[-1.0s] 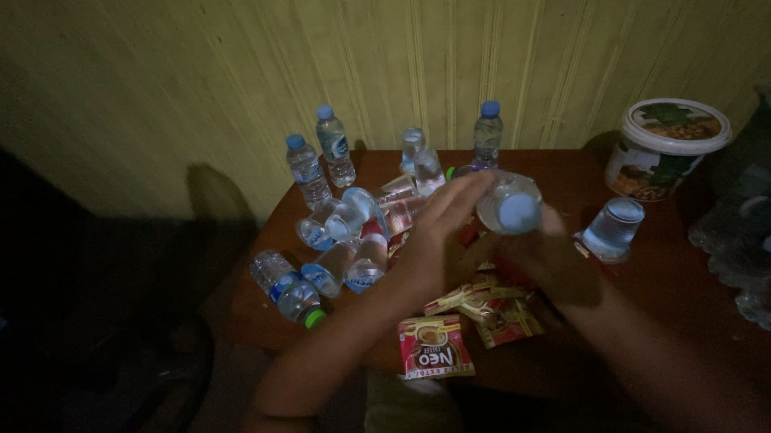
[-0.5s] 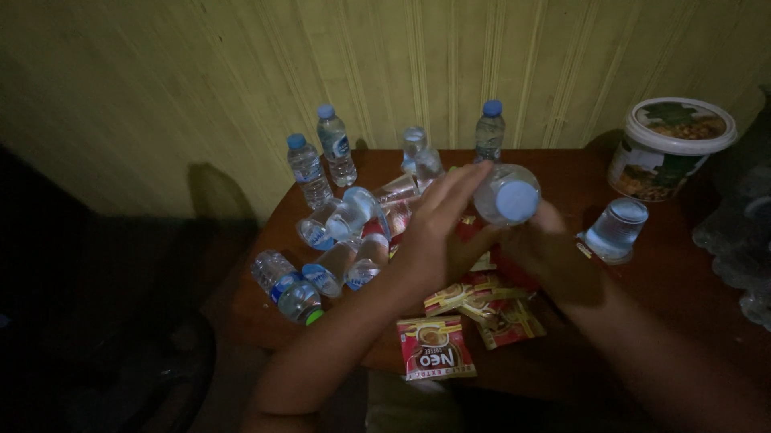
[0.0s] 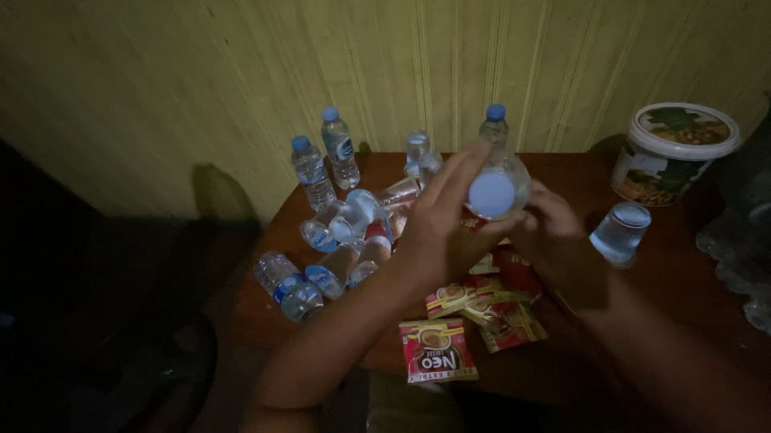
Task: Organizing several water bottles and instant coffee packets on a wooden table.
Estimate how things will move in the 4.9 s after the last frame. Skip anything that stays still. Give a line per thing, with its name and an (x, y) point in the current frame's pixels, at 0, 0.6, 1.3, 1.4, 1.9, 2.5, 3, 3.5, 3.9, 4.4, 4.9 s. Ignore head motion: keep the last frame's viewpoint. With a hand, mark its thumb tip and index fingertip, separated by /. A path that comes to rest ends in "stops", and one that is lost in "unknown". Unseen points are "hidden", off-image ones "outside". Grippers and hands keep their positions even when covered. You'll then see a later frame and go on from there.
Aura water bottle with light blue cap: (496, 190) (509, 195) (504, 204) (504, 204) (509, 205) (507, 199) (487, 185) (477, 214) (481, 237) (479, 247) (478, 246)
left hand: (516, 221)/(482, 140) (517, 230)/(488, 139) (505, 234)/(487, 159) (504, 237)/(487, 161) (509, 234)/(492, 162) (506, 230)/(490, 155) (487, 193)/(460, 130) (455, 193)/(454, 157) (450, 212)/(463, 173) (451, 220)/(465, 182) (449, 220)/(463, 183)
right hand: (511, 213)/(493, 197) (525, 181)/(501, 179) (515, 207)/(490, 199) (514, 206)/(490, 199) (514, 205)/(487, 202) (517, 209)/(493, 201) (515, 230)/(491, 224) (502, 299)/(505, 262) (488, 314)/(508, 288) (483, 327)/(506, 302) (485, 328)/(503, 301)

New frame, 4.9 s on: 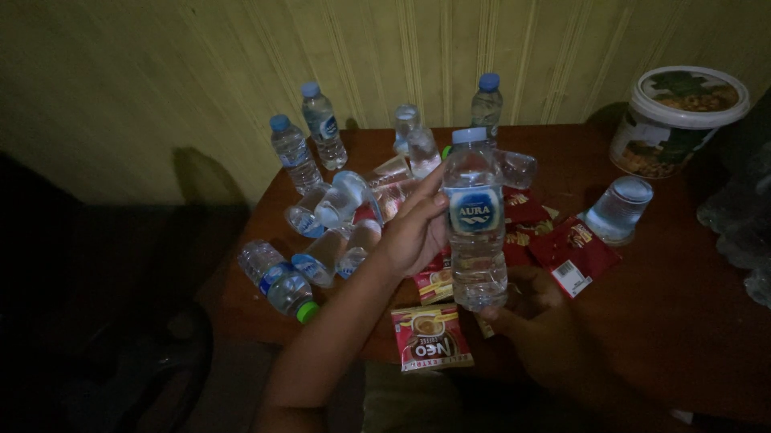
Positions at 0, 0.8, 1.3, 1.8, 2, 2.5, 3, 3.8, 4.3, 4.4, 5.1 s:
Aura water bottle with light blue cap: (476, 223) (507, 215) (701, 227) outside outside outside outside outside outside outside outside
left hand: (445, 195)/(458, 156) (486, 200)/(486, 148) (707, 227)/(729, 148) outside outside outside outside outside outside outside outside
right hand: (484, 306)/(501, 278) (521, 310)/(535, 277) (660, 316)/(704, 279) outside outside outside outside outside outside outside outside

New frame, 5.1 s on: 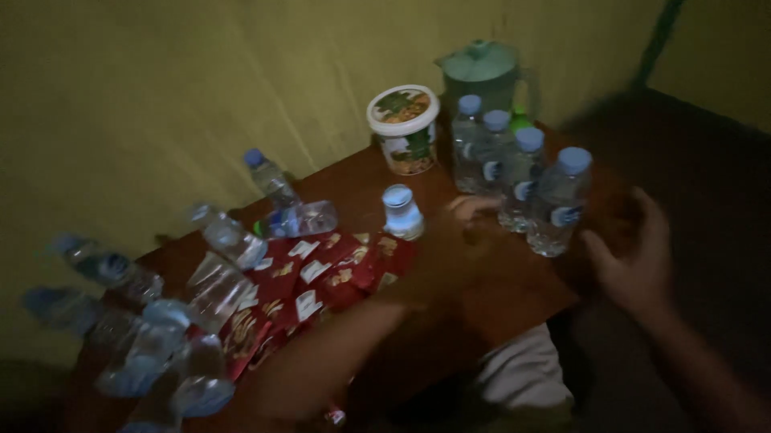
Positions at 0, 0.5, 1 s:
left hand: (502, 232)/(499, 204) (338, 304)/(326, 280) (282, 369)/(280, 358)
right hand: (582, 242)/(628, 195) (468, 270)/(470, 248) (404, 323)/(399, 312)

